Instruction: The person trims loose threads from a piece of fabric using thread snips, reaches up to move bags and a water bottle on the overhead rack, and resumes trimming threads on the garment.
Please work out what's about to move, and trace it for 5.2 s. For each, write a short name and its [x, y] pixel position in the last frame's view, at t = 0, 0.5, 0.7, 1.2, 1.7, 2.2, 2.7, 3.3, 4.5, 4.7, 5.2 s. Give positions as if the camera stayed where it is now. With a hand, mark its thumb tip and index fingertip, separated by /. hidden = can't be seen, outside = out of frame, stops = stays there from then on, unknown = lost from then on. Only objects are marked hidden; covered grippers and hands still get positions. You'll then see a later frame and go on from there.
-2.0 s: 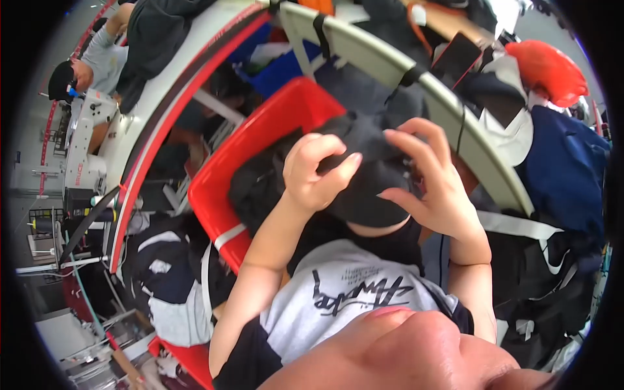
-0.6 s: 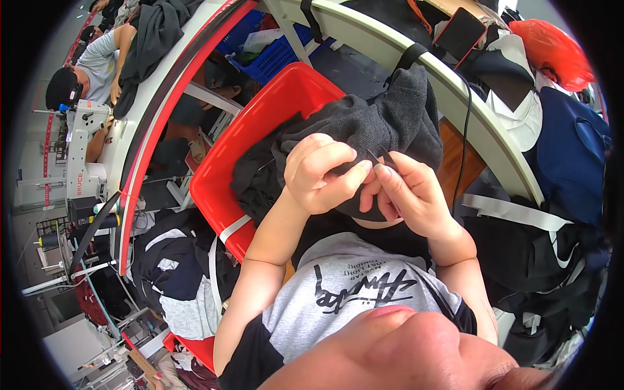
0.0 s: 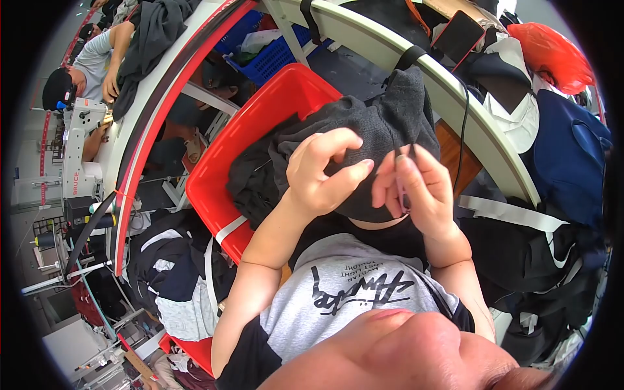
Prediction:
dark grey hoodie: [366, 122] [366, 122] [366, 122] [366, 122] [366, 122] [366, 122] [366, 122] [290, 184] [300, 95] [304, 73] [269, 98]
thread snips: [403, 180] [422, 168] [417, 166] [411, 156] [399, 170] [394, 166] [444, 153] [372, 175] hidden hidden hidden
left hand: [365, 165]/[368, 162] [362, 166]/[361, 138] [359, 163]/[357, 123] [356, 135]/[352, 132] [361, 154]/[363, 154] [359, 154]/[362, 154] [195, 154]/[181, 147] [301, 216]/[277, 165] [209, 79]/[281, 41] [184, 28]/[206, 3] [126, 48]/outside
right hand: [403, 159]/[383, 172] [414, 164]/[400, 160] [410, 159]/[395, 155] [407, 154]/[391, 152] [387, 177]/[403, 151] [383, 169]/[394, 159] [420, 150]/[441, 126] [376, 155]/[338, 132] unknown

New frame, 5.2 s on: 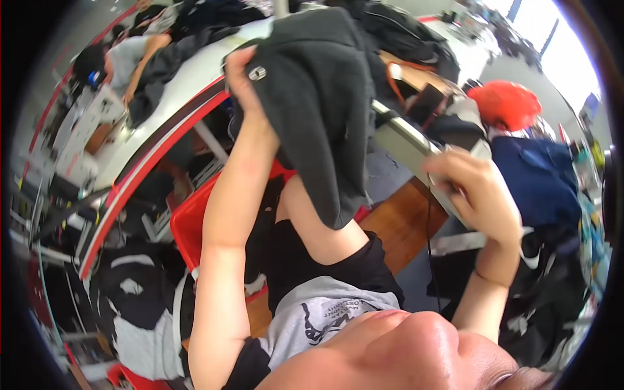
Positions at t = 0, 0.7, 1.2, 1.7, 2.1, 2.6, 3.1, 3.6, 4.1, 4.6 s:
dark grey hoodie: [317, 107] [327, 144] [286, 212] [265, 247] [255, 260] [278, 198] [322, 189] [288, 187] [297, 188] [298, 201]
thread snips: hidden hidden [330, 150] [330, 196] [323, 228] [348, 182] [374, 191] [370, 182] [348, 181] [369, 223]
left hand: [242, 46]/[283, 34] [255, 92]/[292, 64] [251, 202]/[272, 181] [237, 275]/[251, 233] [233, 283]/[234, 234] [282, 212]/[282, 189] [303, 205]/[314, 180] [205, 164]/[215, 166] [289, 234]/[318, 260] [251, 225]/[282, 204]
right hand: [450, 189]/[432, 167] [360, 111]/[365, 87] [320, 159]/[304, 145] [318, 196]/[317, 181] [305, 218]/[304, 203] [330, 181]/[322, 163] [348, 198]/[350, 178] [347, 185]/[349, 187] [328, 182]/[331, 187] [343, 222]/[347, 221]

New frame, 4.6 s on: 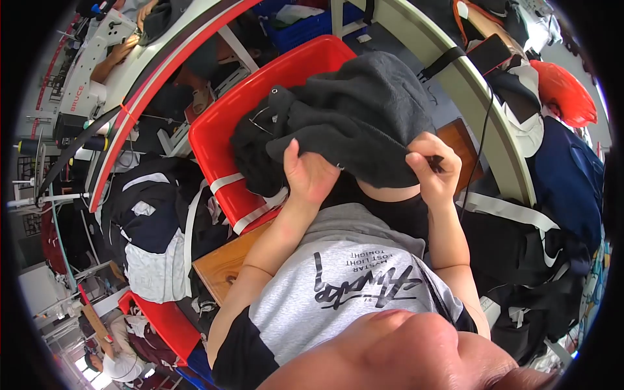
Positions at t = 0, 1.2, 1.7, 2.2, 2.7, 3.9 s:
dark grey hoodie: [356, 117] [326, 105] [345, 94] [348, 87] [342, 82] [349, 92]
thread snips: [435, 164] [375, 108] [404, 90] [387, 107] [393, 89] [376, 108]
left hand: [286, 140]/[327, 117] [327, 135]/[324, 107] [352, 105]/[355, 94] [346, 116]/[345, 108] [342, 101]/[338, 95] [346, 115]/[329, 89]
right hand: [404, 154]/[409, 154] [345, 112]/[353, 108] [372, 92]/[377, 90] [356, 105]/[364, 103] [380, 100]/[382, 72] [397, 126]/[381, 89]

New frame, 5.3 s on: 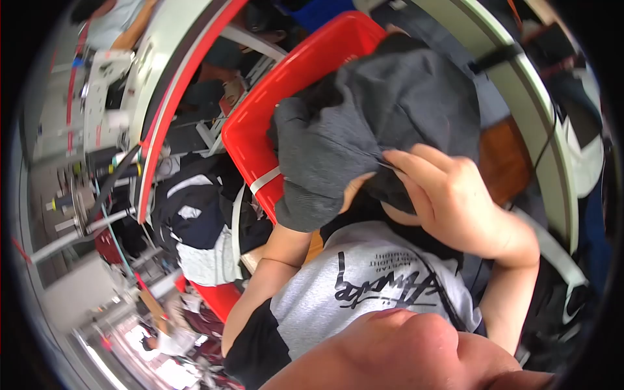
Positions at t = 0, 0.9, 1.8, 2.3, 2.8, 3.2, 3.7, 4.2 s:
dark grey hoodie: [371, 127] [301, 162] [322, 133] [350, 126] [353, 126] [358, 122] stops
thread snips: [395, 169] [396, 146] [375, 149] [374, 202] [374, 172] [376, 169] [372, 169] [387, 158]
left hand: [378, 165]/[367, 138] [371, 169]/[370, 144] [344, 155]/[343, 140] [349, 153]/[341, 132] [358, 161]/[348, 135] [357, 159]/[346, 138] [366, 173]/[356, 142] [354, 166]/[346, 139]
right hand: [412, 187]/[398, 159] [390, 148]/[381, 140] [375, 157]/[364, 143] [381, 213]/[368, 168] [398, 185]/[373, 149] [401, 194]/[379, 149] [387, 177]/[374, 160] [384, 167]/[374, 156]

